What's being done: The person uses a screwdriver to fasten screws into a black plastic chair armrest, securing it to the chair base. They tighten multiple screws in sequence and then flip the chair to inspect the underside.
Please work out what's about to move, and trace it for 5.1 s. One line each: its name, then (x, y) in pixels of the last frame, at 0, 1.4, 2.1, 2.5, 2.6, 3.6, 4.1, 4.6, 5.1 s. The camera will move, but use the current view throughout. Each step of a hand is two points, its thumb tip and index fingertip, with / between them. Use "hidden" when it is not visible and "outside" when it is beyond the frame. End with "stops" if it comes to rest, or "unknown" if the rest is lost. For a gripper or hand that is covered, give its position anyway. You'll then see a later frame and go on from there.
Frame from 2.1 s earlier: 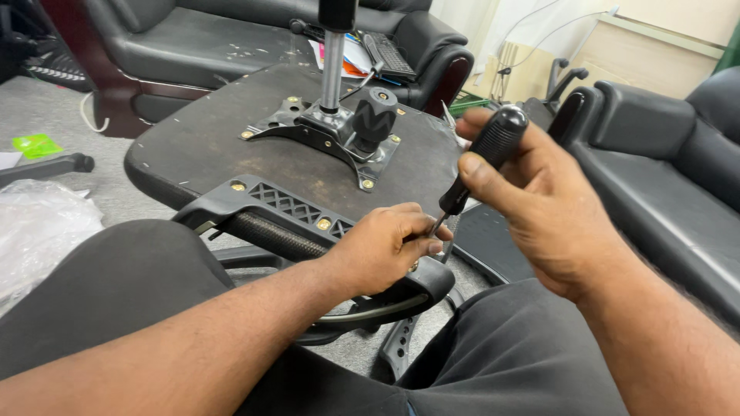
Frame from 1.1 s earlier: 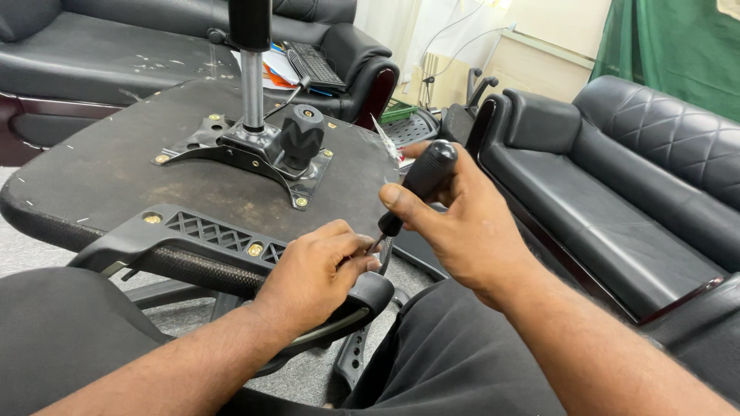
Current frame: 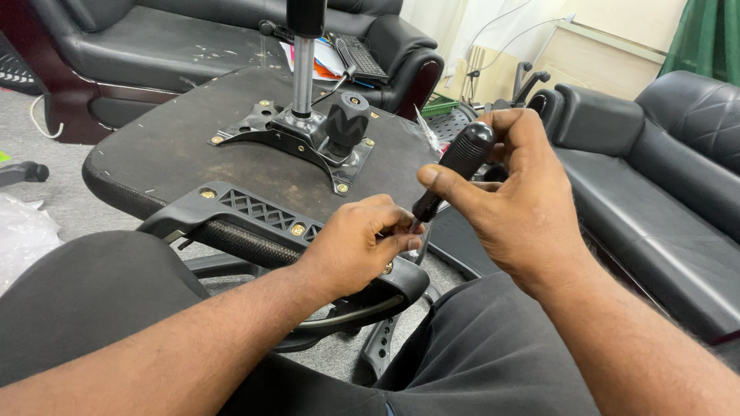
left hand: (415, 239)/(417, 233) (406, 247)/(413, 242) (417, 255)/(410, 237) (411, 247)/(411, 241) (413, 247)/(409, 244) (414, 246)/(408, 245) (410, 244)/(409, 239) (408, 252)/(414, 248) (410, 251)/(414, 243)
right hand: (432, 171)/(468, 120) (428, 164)/(446, 82) (428, 174)/(459, 114) (431, 171)/(462, 123) (427, 168)/(463, 117) (427, 192)/(455, 144) (432, 205)/(435, 140) (432, 196)/(456, 111) (432, 183)/(451, 107)

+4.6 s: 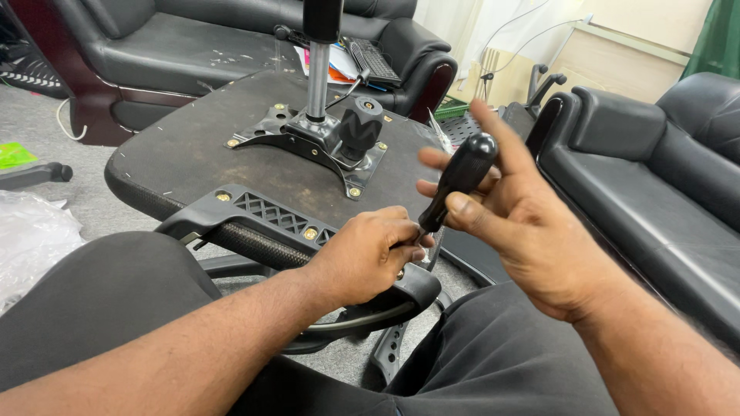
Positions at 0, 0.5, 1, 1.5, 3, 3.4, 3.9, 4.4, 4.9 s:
black-handled screwdriver: (443, 202) (436, 201) (435, 205) (442, 203) (446, 201) (439, 201) (423, 159) (431, 164) (412, 196)
upside-down office chair seat with metal post: (283, 165) (283, 165) (283, 165) (283, 165) (283, 165) (283, 165) (308, 157) (315, 175) (295, 176)
black plastic loop armrest: (289, 228) (289, 228) (289, 228) (289, 228) (291, 224) (287, 223) (265, 214) (203, 204) (164, 122)
left hand: (419, 255)/(424, 250) (421, 254)/(424, 246) (426, 253)/(430, 243) (424, 256)/(415, 242) (403, 311)/(403, 254) (399, 311)/(397, 257) (363, 270)/(344, 248) (237, 186)/(220, 202) (177, 129)/(151, 105)
right hand: (442, 200)/(468, 114) (443, 187)/(463, 110) (432, 182)/(447, 129) (434, 187)/(465, 133) (454, 187)/(469, 126) (440, 186)/(460, 128) (436, 141)/(483, 61) (437, 140)/(472, 101) (431, 163)/(451, 161)

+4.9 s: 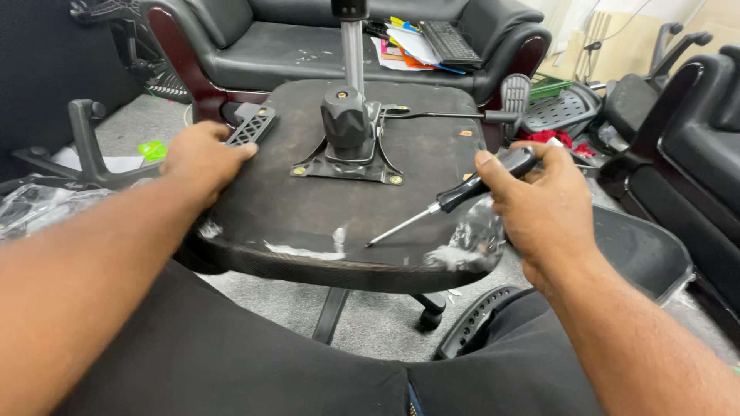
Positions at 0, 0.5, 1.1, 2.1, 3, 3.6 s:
black-handled screwdriver: (462, 193) (488, 211) (520, 207) hidden (641, 204) (392, 163)
upside-down office chair seat with metal post: (353, 179) (336, 171) stops
black plastic loop armrest: (237, 144) (214, 134) stops
black plastic loop armrest: (472, 321) (472, 321) (472, 321) outside (715, 181) (519, 208)
left hand: (248, 149)/(227, 131) (413, 211)/(390, 206) (514, 231)/(486, 221) outside (679, 250)/(635, 249) (429, 174)/(422, 193)
right hand: (479, 157)/(507, 150) (524, 174)/(518, 191) (559, 208)/(530, 211) (635, 154)/(594, 155) outside (597, 217)/(579, 222)

